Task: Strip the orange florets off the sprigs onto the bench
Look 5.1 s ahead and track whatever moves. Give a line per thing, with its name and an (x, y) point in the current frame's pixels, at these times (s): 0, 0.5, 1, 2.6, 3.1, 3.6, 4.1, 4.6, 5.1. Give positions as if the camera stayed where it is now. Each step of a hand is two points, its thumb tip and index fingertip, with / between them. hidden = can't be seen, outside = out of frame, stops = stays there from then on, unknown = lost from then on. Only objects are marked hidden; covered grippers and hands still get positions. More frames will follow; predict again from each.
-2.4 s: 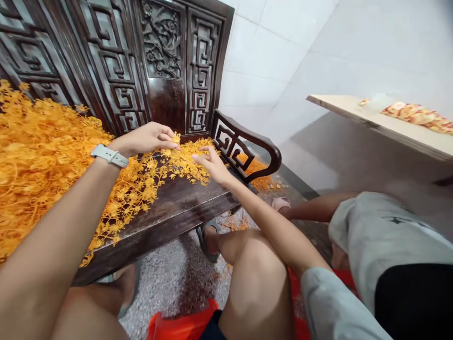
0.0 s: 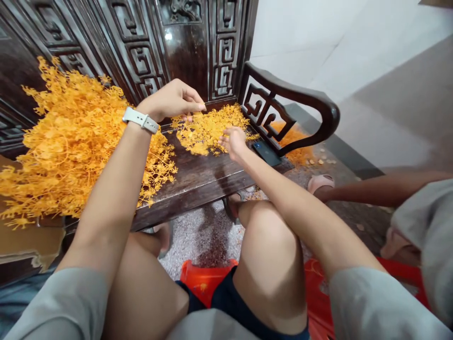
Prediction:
orange plastic flower sprig: (198, 127) (197, 125) (183, 118) (200, 96) (171, 91) (203, 101) (225, 94) (216, 98) (204, 57)
left hand: (204, 110)/(202, 111) (206, 108)/(205, 112) (187, 97)/(181, 100) (185, 92)/(185, 99) (165, 77)/(164, 82) (205, 107)/(197, 100) (212, 116)/(203, 104) (212, 111)/(199, 102) (192, 70)/(167, 70)
right hand: (225, 127)/(226, 124) (196, 119)/(206, 130) (181, 133)/(186, 136) (180, 197)/(193, 201) (207, 133)/(209, 136) (206, 114)/(213, 120) (198, 120)/(204, 129) (195, 125)/(200, 135) (173, 203)/(182, 204)

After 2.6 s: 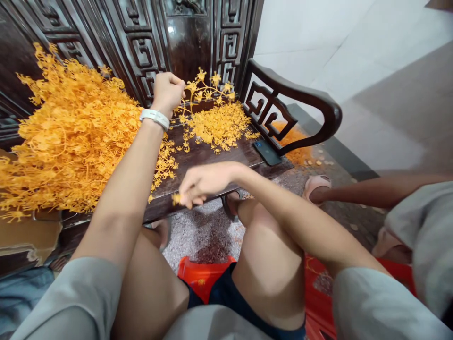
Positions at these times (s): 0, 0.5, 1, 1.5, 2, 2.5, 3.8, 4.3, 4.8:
orange plastic flower sprig: (204, 92) (175, 85) (207, 97) (230, 90) (221, 94) (210, 51) (193, 102) (183, 101) (174, 109)
left hand: (189, 87)/(188, 94) (168, 70)/(167, 75) (209, 103)/(201, 95) (216, 112)/(207, 100) (216, 107)/(203, 97) (197, 64)/(172, 63) (202, 71)/(187, 76) (187, 80)/(166, 84) (193, 91)/(185, 105)
right hand: (182, 193)/(196, 198) (210, 129)/(212, 132) (210, 109)/(216, 117) (202, 115)/(208, 125) (199, 121)/(204, 131) (174, 199)/(183, 201) (184, 131)/(202, 146) (182, 127)/(199, 138) (186, 120)/(186, 126)

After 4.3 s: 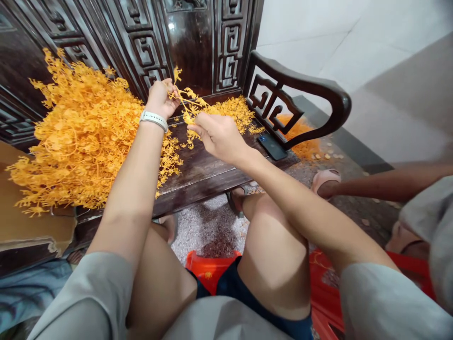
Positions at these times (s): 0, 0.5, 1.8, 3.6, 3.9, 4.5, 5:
orange plastic flower sprig: (186, 99) (178, 106) (220, 142) (232, 133) (238, 124) (234, 142) (219, 149)
left hand: (190, 77)/(169, 83) (196, 87)/(188, 102) (216, 119)/(205, 122) (227, 139)/(220, 136) (238, 132)/(231, 131) unknown
right hand: (186, 124)/(203, 134) (189, 116)/(190, 122) (205, 115)/(217, 126) (226, 89)/(230, 110) (238, 82)/(233, 103) (226, 96)/(229, 111) (222, 114)/(230, 125)

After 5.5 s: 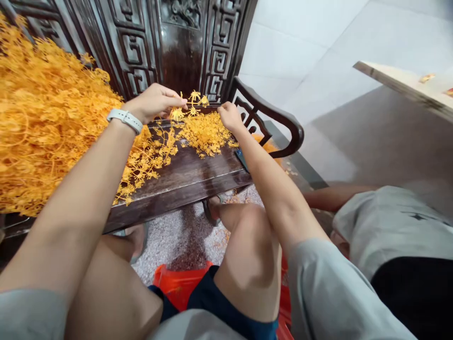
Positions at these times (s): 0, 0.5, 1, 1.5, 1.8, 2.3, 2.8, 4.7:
orange plastic flower sprig: (190, 104) (202, 123) (200, 135) (204, 130) (199, 129) (196, 117) (204, 117) (212, 118)
left hand: (187, 105)/(185, 109) (196, 123)/(192, 124) (198, 132)/(198, 135) (209, 129)/(197, 130) (209, 127)/(199, 127) (208, 108)/(194, 112) (216, 105)/(203, 113) (214, 123)/(212, 124)
right hand: (218, 109)/(218, 113) (216, 126)/(214, 121) (207, 113)/(210, 130) (208, 103)/(214, 126) (205, 90)/(211, 118) (213, 76)/(207, 109) (218, 75)/(214, 104) unknown

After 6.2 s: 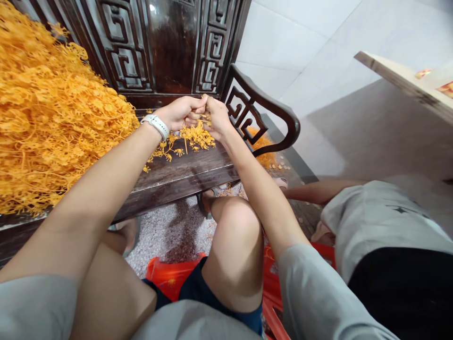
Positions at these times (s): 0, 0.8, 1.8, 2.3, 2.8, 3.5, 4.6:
orange plastic flower sprig: (195, 127) (194, 123) (176, 56) (184, 60) (201, 72) (187, 86) (217, 95)
left hand: (210, 94)/(197, 109) (196, 123)/(185, 123) outside/(174, 6) outside/(188, 21) (209, 23)/(212, 46) (207, 59)/(191, 43) (204, 97)/(193, 107)
right hand: (203, 80)/(205, 104) (199, 117)/(210, 123) (218, 112)/(214, 119) (202, 121)/(201, 119) (177, 108)/(184, 104) (185, 135)/(183, 129) (204, 104)/(204, 109)

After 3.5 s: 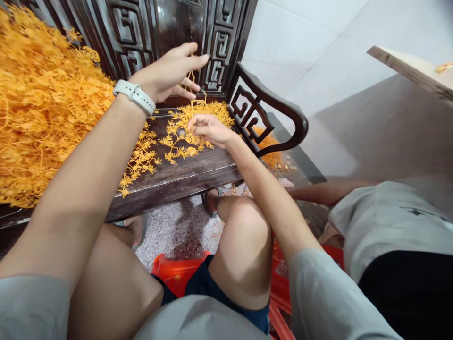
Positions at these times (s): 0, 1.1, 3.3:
orange plastic flower sprig: (194, 87) (223, 95) (245, 98)
left hand: (214, 60)/(198, 44) (211, 97)/(200, 107) (201, 88)/(193, 108)
right hand: (191, 134)/(190, 129) (210, 104)/(209, 109) (209, 95)/(216, 107)

